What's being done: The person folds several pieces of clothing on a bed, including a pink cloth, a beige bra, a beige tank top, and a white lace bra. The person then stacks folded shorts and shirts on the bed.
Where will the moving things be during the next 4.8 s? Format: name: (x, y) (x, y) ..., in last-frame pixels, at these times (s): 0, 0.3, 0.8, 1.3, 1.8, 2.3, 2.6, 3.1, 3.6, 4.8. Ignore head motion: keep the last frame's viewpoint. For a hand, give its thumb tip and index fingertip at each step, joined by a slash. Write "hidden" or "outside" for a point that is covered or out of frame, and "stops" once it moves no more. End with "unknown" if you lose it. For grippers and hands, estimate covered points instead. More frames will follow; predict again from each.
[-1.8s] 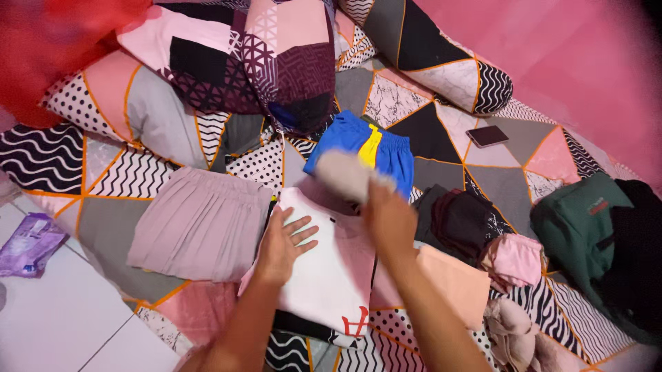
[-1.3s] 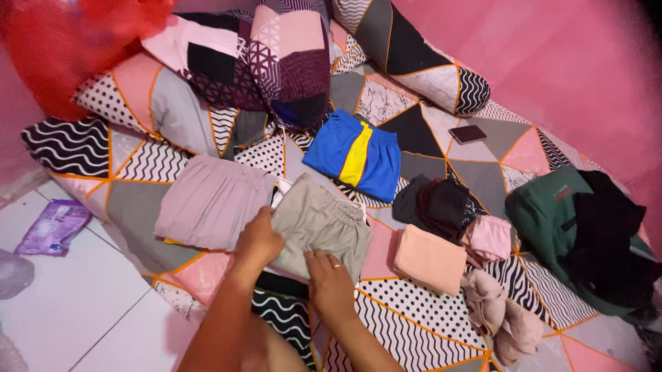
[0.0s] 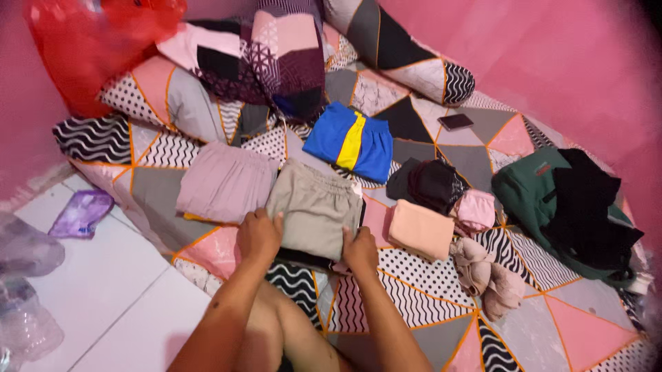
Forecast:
khaki folded shorts: (314, 210) (313, 206) (311, 215) (312, 218) (314, 223) (311, 241) stops
blue shorts with yellow stripe: (350, 142) (350, 142) (350, 142) (350, 142) (350, 142) (351, 139) (351, 136) (348, 160) (328, 192) (329, 194)
left hand: (281, 213)/(263, 216) (280, 210)/(263, 214) (281, 219)/(257, 228) (287, 219)/(261, 236) (289, 225)/(261, 226) (324, 211)/(307, 180) (324, 213)/(306, 181) (289, 197)/(297, 194) (299, 195)/(295, 181) (298, 176)/(283, 161)
right hand: (344, 227)/(361, 227) (339, 224)/(359, 226) (335, 236)/(359, 241) (336, 231)/(340, 232) (340, 237)/(360, 236) (375, 162)/(365, 169) (366, 157)/(365, 158) (380, 187)/(378, 183) (377, 214)/(369, 210) (359, 197)/(373, 200)

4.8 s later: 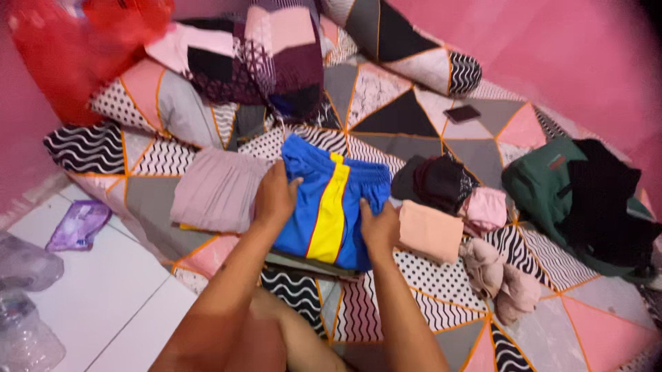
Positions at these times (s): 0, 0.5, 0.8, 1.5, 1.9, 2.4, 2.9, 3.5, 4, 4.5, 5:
khaki folded shorts: (313, 268) (313, 268) (313, 268) (313, 268) (313, 268) (313, 268) (313, 268) (303, 270) (315, 256) (323, 246) (337, 244)
blue shorts with yellow stripe: (329, 209) (316, 219) (324, 228) (324, 228) (324, 228) (324, 228) (324, 228) (317, 260) (328, 245) (333, 235) (337, 231)
mauve pleated garment: (219, 190) (219, 190) (219, 190) (217, 199) (210, 199) (340, 200) (321, 205) (317, 210) (334, 196) (340, 192) (347, 186)
left hand: (298, 183)/(282, 169) (313, 209)/(306, 183) (259, 202)/(239, 183) (206, 205)/(198, 188) (193, 212)/(188, 183) (324, 220)/(309, 214) (306, 201)/(275, 193) (282, 202)/(283, 214) (302, 187)/(301, 189) (301, 172)/(281, 161) (351, 192)/(354, 170)
right hand: (363, 203)/(377, 204) (325, 214)/(338, 191) (329, 208)/(343, 188) (263, 217)/(264, 232) (284, 187)/(246, 201) (365, 219)/(369, 197) (335, 214)/(344, 202) (366, 220)/(343, 232) (374, 218)/(360, 220) (385, 214)/(392, 219) (351, 203)/(361, 183)

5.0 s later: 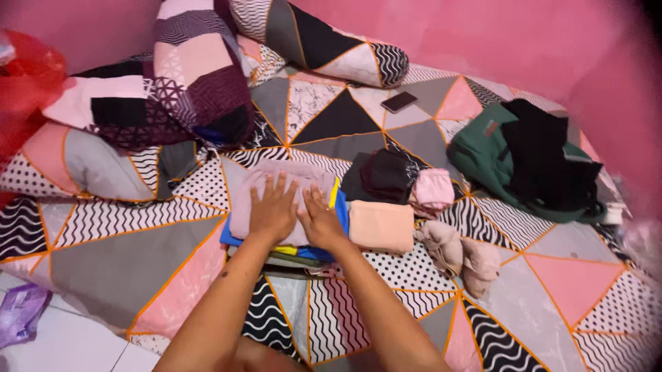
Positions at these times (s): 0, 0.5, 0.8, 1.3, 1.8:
peach folded top: (381, 226) (385, 227) (382, 238) (381, 246) (378, 249)
beige bra: (459, 255) (459, 255) (459, 255) (451, 247) (427, 238)
left hand: (295, 205)/(294, 182) (372, 259)/(382, 222) (368, 258)/(387, 226) (375, 265)/(395, 241) (381, 279)/(390, 241)
right hand: (299, 215)/(306, 193) (391, 230)/(393, 234) (393, 246)/(390, 257) (435, 254)/(457, 235) (413, 256)/(433, 238)

